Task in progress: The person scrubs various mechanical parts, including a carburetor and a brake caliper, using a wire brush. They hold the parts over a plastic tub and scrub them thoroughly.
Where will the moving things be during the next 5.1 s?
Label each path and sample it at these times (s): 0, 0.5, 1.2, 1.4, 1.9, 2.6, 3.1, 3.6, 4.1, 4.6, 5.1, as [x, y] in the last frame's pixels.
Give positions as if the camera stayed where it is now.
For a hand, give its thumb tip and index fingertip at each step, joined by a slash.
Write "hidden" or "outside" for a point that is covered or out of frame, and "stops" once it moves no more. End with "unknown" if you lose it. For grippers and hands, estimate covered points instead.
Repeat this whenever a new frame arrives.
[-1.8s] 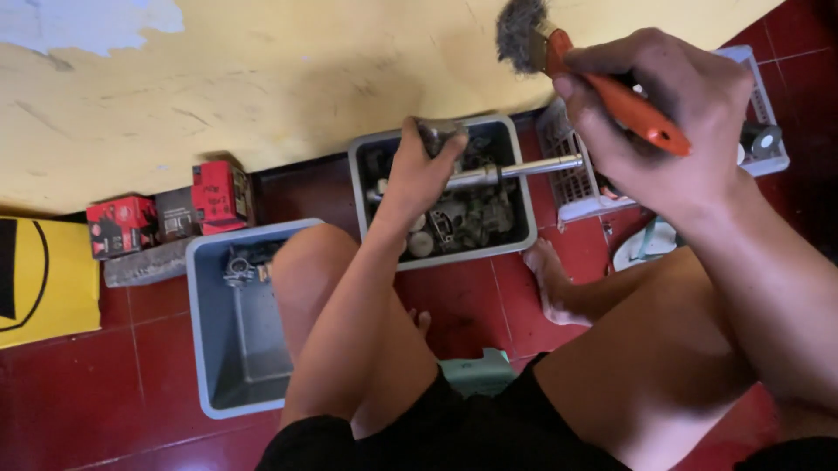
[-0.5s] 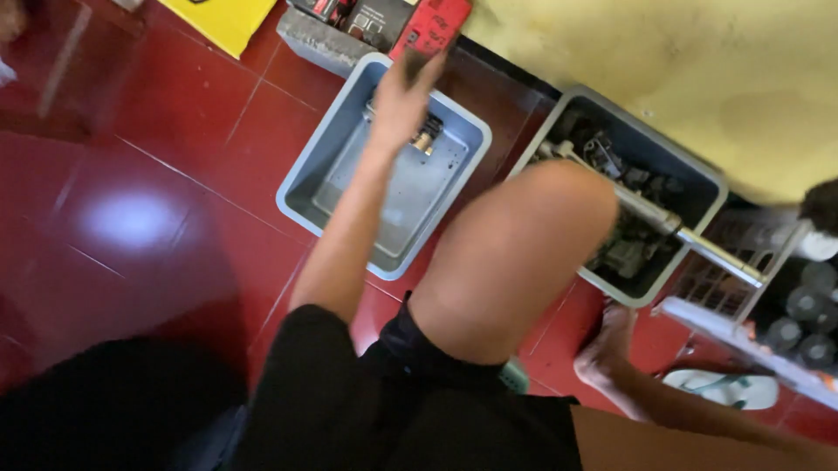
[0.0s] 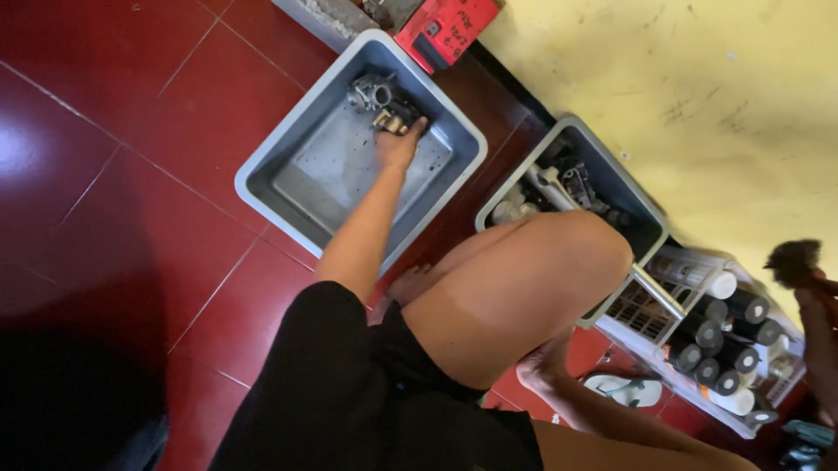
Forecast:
silver carburetor body: [372, 93] [406, 113] [503, 152] [596, 177] [721, 255] [748, 278] [755, 236] [750, 232] [732, 206] [778, 224] [766, 214]
left hand: [428, 118]/[397, 124] [421, 124]/[401, 99] [507, 127]/[515, 122] [646, 153]/[670, 146] outside outside outside outside outside outside outside

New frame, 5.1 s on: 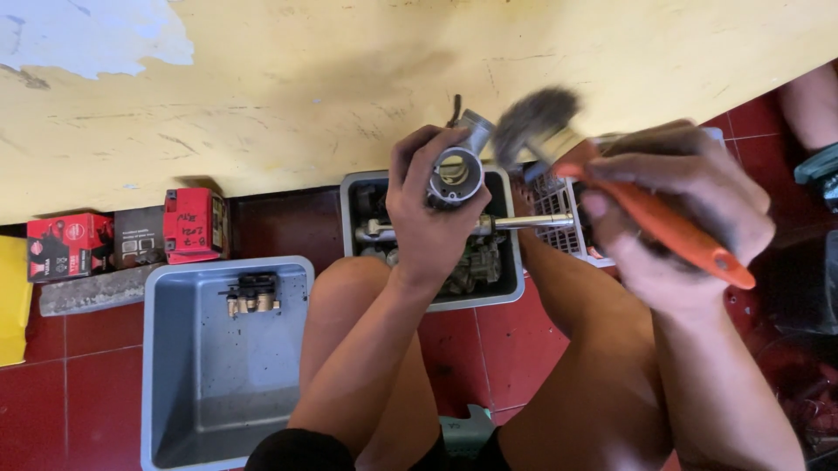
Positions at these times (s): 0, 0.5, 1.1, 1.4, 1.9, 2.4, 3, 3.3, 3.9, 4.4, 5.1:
orange-handled brush: [615, 187] [522, 211] [539, 163] [532, 193] [499, 219] [686, 126] [526, 220] [614, 156] [669, 152] [533, 206] [587, 237]
silver carburetor body: [457, 164] [466, 160] [474, 162] [465, 161] [473, 183] [448, 156] [456, 164] [456, 166] [451, 159] [458, 168] [485, 181]
left hand: [479, 181]/[463, 137] [496, 175]/[472, 145] [495, 181]/[486, 142] [489, 174]/[466, 132] [477, 206]/[484, 163] [464, 170]/[442, 120] [430, 144]/[462, 136] [428, 151]/[452, 144] [404, 153]/[459, 133] [438, 167]/[480, 139] [483, 194]/[476, 171]
right hand: [588, 191]/[608, 173] [493, 219]/[494, 202] [525, 148]/[532, 171] [515, 189]/[522, 185] [490, 233]/[497, 237] [677, 136]/[686, 121] [509, 220]/[513, 206] [606, 171]/[603, 171] [646, 159]/[653, 150] [526, 230]/[546, 203] [558, 236]/[554, 236]

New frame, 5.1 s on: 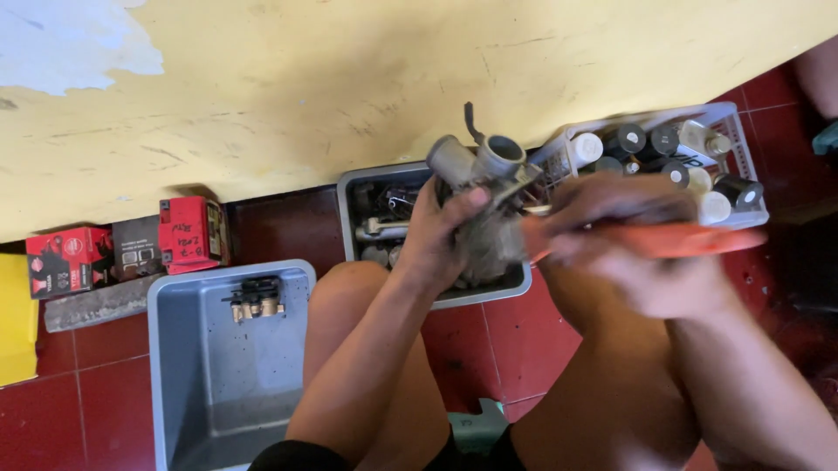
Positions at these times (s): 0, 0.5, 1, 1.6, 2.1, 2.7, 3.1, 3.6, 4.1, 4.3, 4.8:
orange-handled brush: [596, 239] [551, 252] [731, 150] [692, 164] [564, 228] [598, 253] [594, 249] [582, 274] [625, 294] [680, 214] [628, 241]
silver carburetor body: [484, 177] [463, 170] [449, 205] [457, 205] [455, 191] [427, 173] [465, 183] [451, 177] [453, 187] [457, 181] [476, 209]
left hand: [483, 191]/[475, 166] [439, 168]/[469, 157] [399, 168]/[480, 178] [401, 175]/[481, 168] [417, 177]/[428, 149] [374, 154]/[417, 134] [422, 166]/[455, 147] [438, 185]/[414, 149] [471, 210]/[411, 149] [500, 223]/[417, 122] [516, 246]/[476, 177]
right hand: [564, 239]/[559, 239] [539, 245]/[549, 242] [730, 176]/[718, 153] [708, 199]/[725, 163] [543, 237]/[557, 227] [566, 252]/[575, 237] [583, 238]/[581, 233] [548, 285]/[551, 284] [592, 280]/[599, 272] [676, 220]/[684, 189] [589, 248]/[606, 236]

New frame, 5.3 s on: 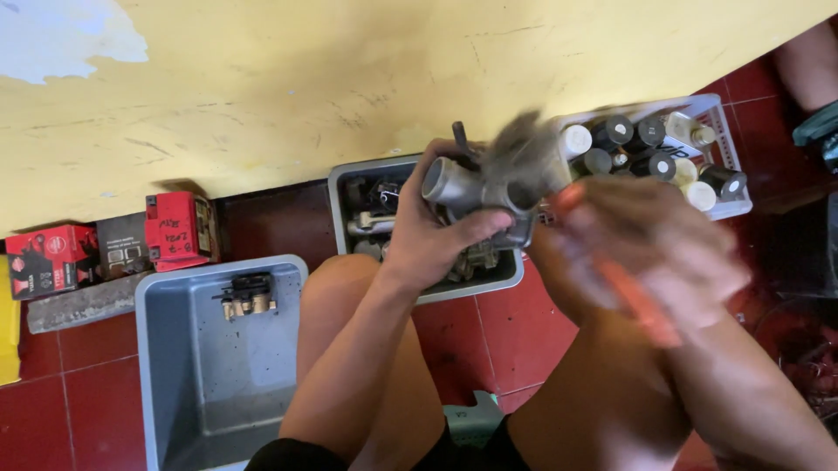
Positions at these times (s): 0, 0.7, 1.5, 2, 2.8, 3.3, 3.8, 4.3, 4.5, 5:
orange-handled brush: [583, 229] [572, 240] [608, 182] [770, 113] [511, 260] [500, 276] [498, 270] [556, 220] [568, 218] [521, 195]
silver carburetor body: [482, 194] [441, 194] [489, 205] [442, 179] [406, 178] [426, 184] [430, 182] [419, 157] [435, 166] [472, 218]
left hand: [504, 217]/[476, 165] [487, 223]/[444, 162] [525, 230]/[508, 182] [392, 155]/[445, 127] [363, 162]/[412, 147] [385, 164]/[389, 154] [380, 153]/[410, 157] [419, 151]/[405, 133] [440, 164]/[421, 132] [465, 232]/[465, 185]
right hand: [569, 239]/[584, 221] [556, 241]/[575, 240] [629, 114]/[627, 171] [761, 134]/[765, 111] [486, 256]/[476, 242] [473, 267]/[467, 248] [474, 261]/[475, 254] [520, 198]/[520, 195] [541, 186]/[520, 176] [490, 204]/[492, 198]

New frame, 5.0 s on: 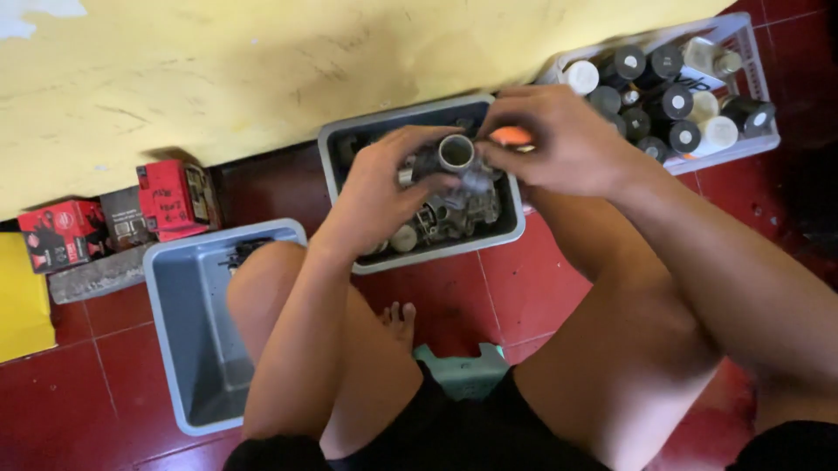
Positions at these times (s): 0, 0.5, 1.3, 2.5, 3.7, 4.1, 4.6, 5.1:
orange-handled brush: [513, 136] [468, 128] [489, 121] [534, 139] [608, 78] [593, 81] [558, 123] [573, 137]
silver carburetor body: [456, 164] [439, 124] [449, 136] stops
gold and black brake caliper: [244, 254] [244, 254] [228, 289] [442, 116] [428, 103] [429, 84] [428, 98] [474, 138]
left hand: [451, 180]/[449, 128] [214, 243]/[196, 240] [250, 275]/[210, 286] [377, 166]/[379, 75] [404, 87]/[389, 76] [426, 94]/[384, 67] [416, 78]/[407, 50] [468, 118]/[496, 84]
right hand: [479, 148]/[483, 143] [469, 130]/[468, 126] [493, 124]/[503, 120] [465, 152]/[464, 80] [582, 76]/[591, 69] [591, 94]/[611, 76] [507, 99]/[509, 71] [496, 137]/[509, 108]

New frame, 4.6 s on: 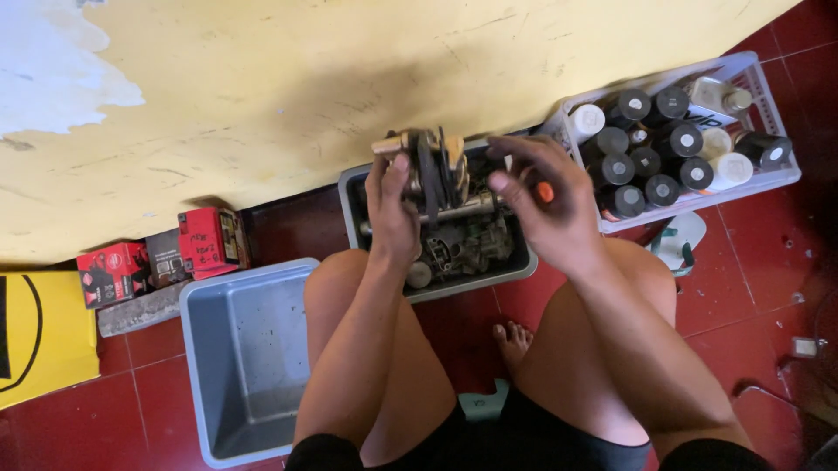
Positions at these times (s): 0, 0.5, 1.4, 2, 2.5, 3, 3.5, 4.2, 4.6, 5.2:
orange-handled brush: [542, 191] [554, 207] [524, 185] [502, 199] [523, 174] [523, 164] [484, 167] [567, 156] [518, 180] [523, 199]
gold and black brake caliper: [426, 167] [464, 208] [431, 158] [431, 173] [411, 138] [485, 120] [433, 143] [429, 153] [427, 164] [409, 158]
left hand: [412, 154]/[408, 124] [455, 195]/[482, 160] [409, 138]/[414, 118] [406, 147]/[427, 138] [388, 144]/[405, 122] [411, 160]/[425, 114] [424, 152]/[396, 136] [453, 166]/[413, 134] [453, 172]/[419, 140] [435, 164]/[398, 140]
right hand: [495, 171]/[495, 146] [484, 207]/[495, 181] [469, 193]/[482, 142] [450, 206]/[458, 159] [472, 173]/[480, 139] [472, 164]/[483, 142] [442, 175]/[458, 193] [621, 140]/[566, 143] [509, 178]/[520, 168] [499, 190]/[506, 189]

